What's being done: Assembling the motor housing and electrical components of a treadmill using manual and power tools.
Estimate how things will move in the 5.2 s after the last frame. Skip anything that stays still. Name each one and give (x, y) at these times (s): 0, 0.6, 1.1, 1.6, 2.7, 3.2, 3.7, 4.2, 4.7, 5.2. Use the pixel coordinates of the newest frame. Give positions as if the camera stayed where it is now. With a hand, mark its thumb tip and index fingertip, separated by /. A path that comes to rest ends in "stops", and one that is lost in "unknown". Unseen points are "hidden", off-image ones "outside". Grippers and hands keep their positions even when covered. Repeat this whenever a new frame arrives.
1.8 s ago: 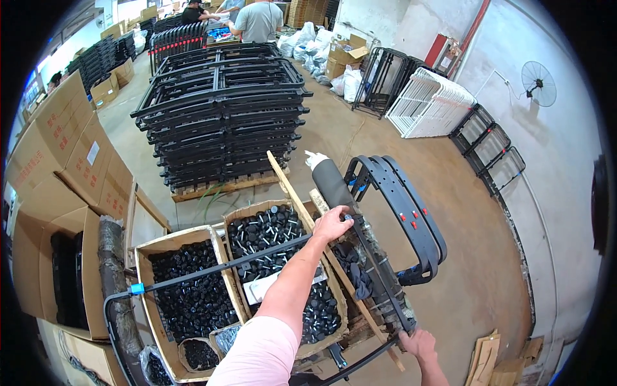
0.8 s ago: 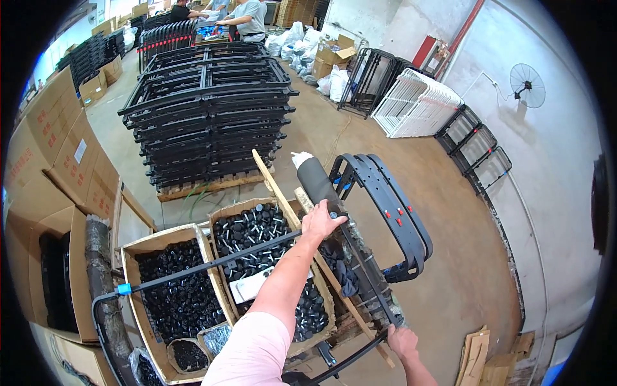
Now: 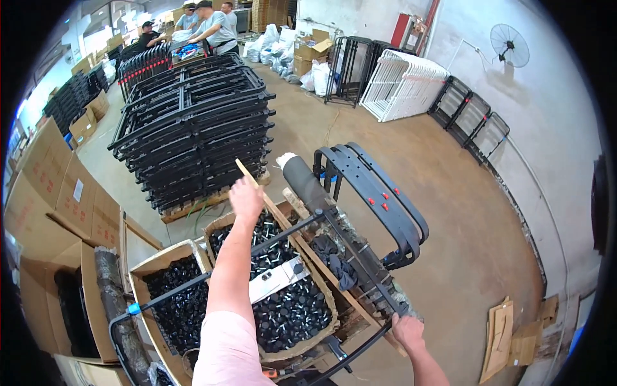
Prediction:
black round-headed threaded foot: hidden hidden hidden hidden hidden hidden (259, 259) (246, 300) (233, 348) (242, 352)
black round-headed threaded foot: hidden hidden hidden hidden hidden hidden hidden (250, 299) (236, 344) (232, 324)
left hand: (271, 191)/(260, 188) (325, 216)/(320, 207) (320, 216)/(312, 208) (242, 326)/(240, 323) outside outside outside (232, 355)/(230, 346) (239, 346)/(241, 338) (235, 354)/(238, 345)
right hand: (395, 317)/(402, 328) (393, 320)/(404, 320) (389, 318)/(400, 319) (398, 306)/(405, 311) (289, 296)/(291, 291) (253, 263)/(257, 259) (251, 261)/(252, 261) (250, 301)/(249, 297) (235, 341)/(234, 339) (225, 309)/(226, 313)

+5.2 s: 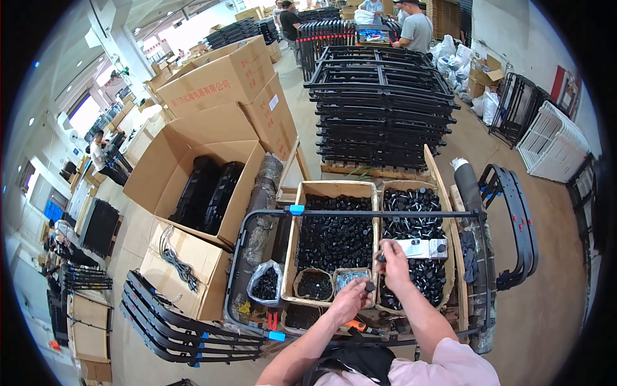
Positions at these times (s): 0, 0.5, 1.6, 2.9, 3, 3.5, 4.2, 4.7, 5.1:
black round-headed threaded foot: (370, 287) (357, 329) (350, 332) hidden hidden hidden hidden hidden hidden
black round-headed threaded foot: (381, 259) (397, 219) (382, 202) (383, 201) hidden hidden hidden hidden hidden
left hand: (365, 285)/(370, 280) (358, 323)/(359, 315) (353, 331)/(352, 321) (377, 354)/(387, 344) (379, 353)/(389, 343) (381, 349)/(385, 339) (378, 341)/(382, 333) (372, 344)/(379, 335) (383, 349)/(387, 341)
right hand: (385, 244)/(382, 248) (398, 226)/(398, 217) (379, 209)/(385, 205) (386, 210)/(385, 207) (385, 207)/(386, 205) (385, 207)/(388, 203) (379, 213)/(385, 205) (387, 214)/(386, 206) (383, 202)/(385, 199)

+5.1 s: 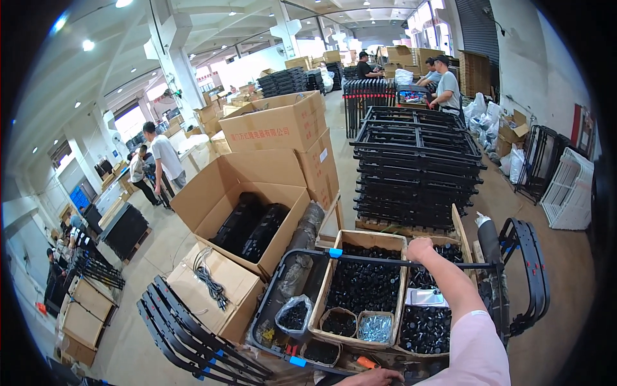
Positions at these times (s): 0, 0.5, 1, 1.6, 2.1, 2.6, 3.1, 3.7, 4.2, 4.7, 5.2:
left hand: (396, 384)/(401, 378) (399, 384)/(404, 373) (394, 381)/(403, 376) (401, 384)/(409, 376) (393, 382)/(399, 377) (400, 382)/(407, 376) (394, 383)/(397, 374) (396, 381)/(400, 373) (361, 358)/(362, 349) (257, 320)/(246, 310) (268, 320)/(264, 310)
right hand: (411, 253)/(413, 251) (414, 264)/(417, 257) (416, 260)/(417, 257) (415, 261)/(415, 258) (414, 258)/(415, 256) (416, 259)/(418, 258) (414, 262)/(415, 260) (406, 264)/(410, 258) (393, 328)/(395, 322) (394, 384)/(402, 378) (408, 384)/(412, 380)

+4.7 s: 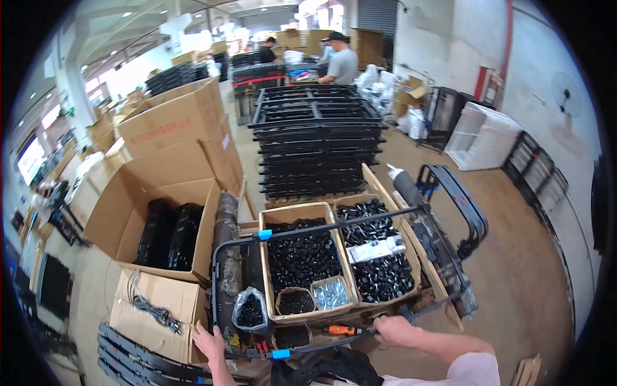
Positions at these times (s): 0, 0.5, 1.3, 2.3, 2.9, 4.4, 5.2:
black power cord with exposed wire ends: (154, 311) (154, 311) (154, 311) (154, 311) (163, 307) (267, 296) (318, 341)
left hand: (214, 330)/(199, 323) (225, 325)/(215, 317) (225, 325)/(214, 317) (190, 309)/(185, 307) (160, 302)/(158, 306) (268, 312)/(284, 319) (301, 352)/(309, 371)
right hand: (379, 336)/(382, 328) (392, 331)/(393, 326) (393, 329)/(392, 328) (390, 333)/(389, 324) (383, 323)/(387, 314) (288, 266)/(278, 271) (380, 203)/(373, 211)

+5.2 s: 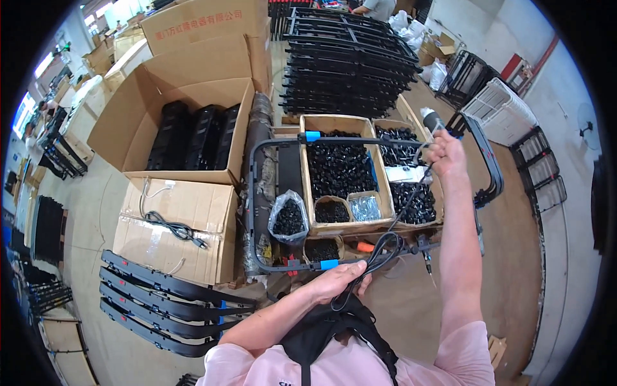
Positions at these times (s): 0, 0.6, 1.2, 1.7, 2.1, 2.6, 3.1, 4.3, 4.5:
black power cord with exposed wire ends: (384, 249) (428, 274) (387, 305) (359, 300) (330, 295) (298, 292) (295, 288) (297, 282) (298, 281)
left hand: (363, 262)/(366, 284) (380, 256)/(380, 238) (372, 290)/(380, 284) (342, 285)/(354, 281) (326, 287)/(333, 285) (293, 282)/(301, 281) (290, 277)/(299, 279) (293, 269)/(300, 274) (293, 273)/(297, 276)
right hand: (442, 129)/(436, 133) (436, 273)/(421, 280) (393, 313)/(383, 316) (367, 306)/(359, 315) (338, 306)/(335, 312) (304, 302)/(304, 307) (300, 297)/(300, 304) (303, 288)/(303, 292) (299, 285)/(298, 291)

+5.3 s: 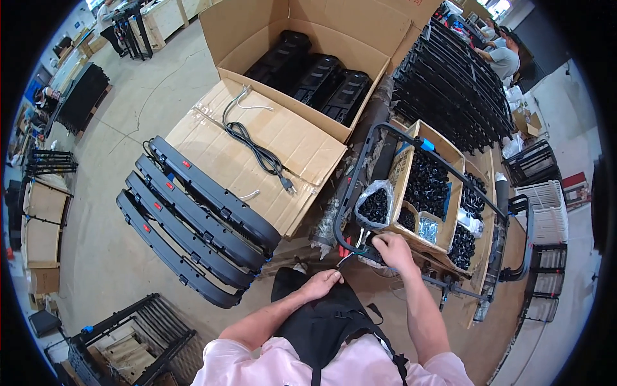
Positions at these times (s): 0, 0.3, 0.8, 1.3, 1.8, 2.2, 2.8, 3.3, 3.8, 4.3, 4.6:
black power cord with exposed wire ends: (345, 259) (343, 259) (354, 236) (350, 223) (347, 219) (350, 224) stops
small black plastic cord clip: hidden hidden hidden hidden hidden hidden (376, 214) (380, 209) (385, 203) (383, 209) (381, 240)
left hand: (339, 276)/(339, 281) (336, 277)/(341, 283) (335, 267)/(337, 269) (338, 261)/(342, 263) (345, 256)/(345, 259) stops
right hand: (370, 242)/(373, 245) (351, 237)/(350, 246) (374, 199)/(366, 207) (360, 208)/(356, 215) (345, 198)/(349, 209) (364, 205)/(358, 203) (377, 215)/(381, 210) (379, 210)/(380, 208) (383, 211)/(388, 203) (381, 214)/(384, 209) (385, 246)/(383, 241)

